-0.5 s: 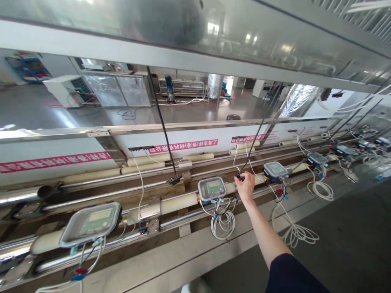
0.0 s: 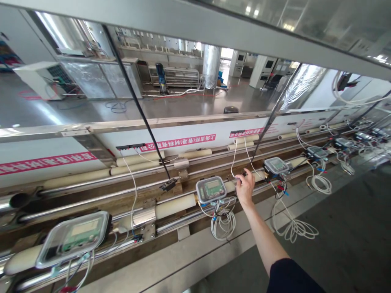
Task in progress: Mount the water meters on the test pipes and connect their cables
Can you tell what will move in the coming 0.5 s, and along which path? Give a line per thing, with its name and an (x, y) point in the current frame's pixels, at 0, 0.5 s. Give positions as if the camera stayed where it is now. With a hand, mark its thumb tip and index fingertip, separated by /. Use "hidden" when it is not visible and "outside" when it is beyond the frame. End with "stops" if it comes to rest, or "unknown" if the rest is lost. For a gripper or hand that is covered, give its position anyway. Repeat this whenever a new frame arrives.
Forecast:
black terminal clamp on black cord: (239, 181) (230, 210)
right hand: (240, 180)/(236, 178) (227, 215)/(230, 203)

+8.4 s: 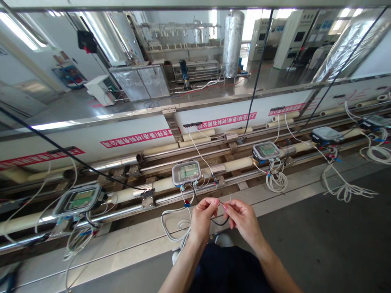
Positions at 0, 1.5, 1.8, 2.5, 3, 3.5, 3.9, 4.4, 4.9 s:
black terminal clamp on black cord: (242, 142) hidden (222, 156) (214, 165) (214, 166) (214, 168) stops
black meter cable with coloured wire ends: (220, 222) hidden (237, 190) (223, 191) (223, 193) stops

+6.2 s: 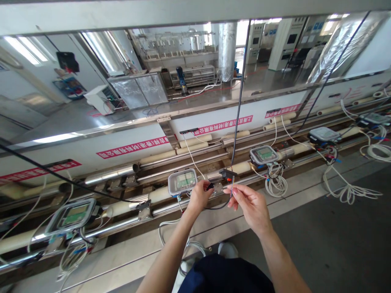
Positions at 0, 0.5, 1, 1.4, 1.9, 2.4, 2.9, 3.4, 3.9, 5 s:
black terminal clamp on black cord: (228, 174) (224, 175) (222, 177) (221, 177) (221, 177) (221, 176) (220, 176) (220, 176) (219, 174) (215, 175)
black meter cable with coloured wire ends: (220, 208) (214, 210) (212, 214) (211, 215) (212, 215) (214, 215) (213, 215) (213, 215) (213, 215) (210, 216)
small black clamp on white cord: (209, 186) (201, 181) (199, 182) (198, 181) (197, 182) (201, 178) stops
left hand: (212, 190)/(211, 185) (201, 183)/(203, 176) (198, 184)/(201, 178) (197, 184)/(200, 178) (197, 184)/(199, 178) (203, 182)/(199, 180) (204, 184)/(196, 182) (204, 187)/(197, 184) (208, 186)/(198, 180) (208, 185)/(198, 182)
right hand: (234, 190)/(227, 187) (224, 190)/(219, 188) (220, 192)/(213, 192) (219, 193)/(212, 192) (218, 192)/(215, 195) (216, 189)/(216, 196) (211, 189)/(212, 197) (211, 189)/(212, 196) (214, 186)/(214, 193) (212, 188)/(213, 195)

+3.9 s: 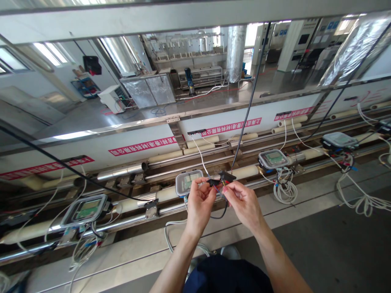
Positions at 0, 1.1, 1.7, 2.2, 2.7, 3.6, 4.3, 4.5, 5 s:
black terminal clamp on black cord: (228, 177) (223, 177) (231, 165) (231, 165) hidden hidden hidden hidden hidden
black meter cable with coloured wire ends: (219, 217) (216, 218) (231, 207) (238, 194) stops
small black clamp on white cord: (213, 182) (212, 182) (222, 172) (222, 172) hidden hidden hidden hidden hidden
black meter cable with coloured wire ends: (97, 233) (97, 233) (97, 233) (97, 233) (95, 237) (84, 236) (73, 256) (84, 271) (59, 285)
left hand: (218, 188)/(208, 183) (218, 188)/(208, 184) (218, 188)/(212, 186) (133, 232)/(135, 230) (94, 252)/(102, 238) (90, 242)/(95, 242) (89, 257)/(94, 260) (93, 263)/(95, 267) (74, 260)/(91, 259)
right hand: (225, 190)/(224, 197) (221, 191)/(223, 198) (231, 188)/(235, 181) (183, 218)/(189, 208) (96, 288)/(110, 274) (131, 254)/(138, 248) (98, 269)/(102, 274) (108, 255)/(118, 248) (78, 273)/(80, 271)

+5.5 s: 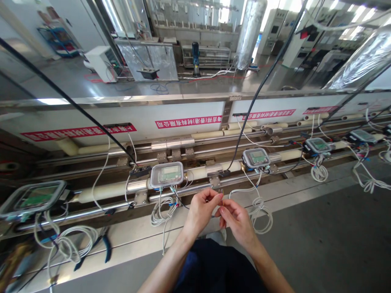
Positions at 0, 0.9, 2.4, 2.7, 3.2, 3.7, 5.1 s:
black meter cable with coloured wire ends: (214, 215) (223, 209) (174, 219) (161, 234) (152, 259) (154, 270) (147, 247)
black terminal clamp on black cord: (224, 173) (224, 173) (165, 211) (160, 224) (153, 241) (155, 245) (145, 232)
left hand: (222, 194)/(219, 202) (229, 195)/(227, 200) (158, 217)/(161, 210) (150, 243)/(151, 228) (137, 265)/(142, 252) (136, 275)/(139, 264) (131, 261)/(126, 247)
right hand: (221, 207)/(217, 207) (231, 200)/(229, 202) (177, 235)/(178, 238) (162, 252)/(161, 253) (148, 273)/(145, 273) (150, 283)/(148, 287) (140, 265)/(135, 277)

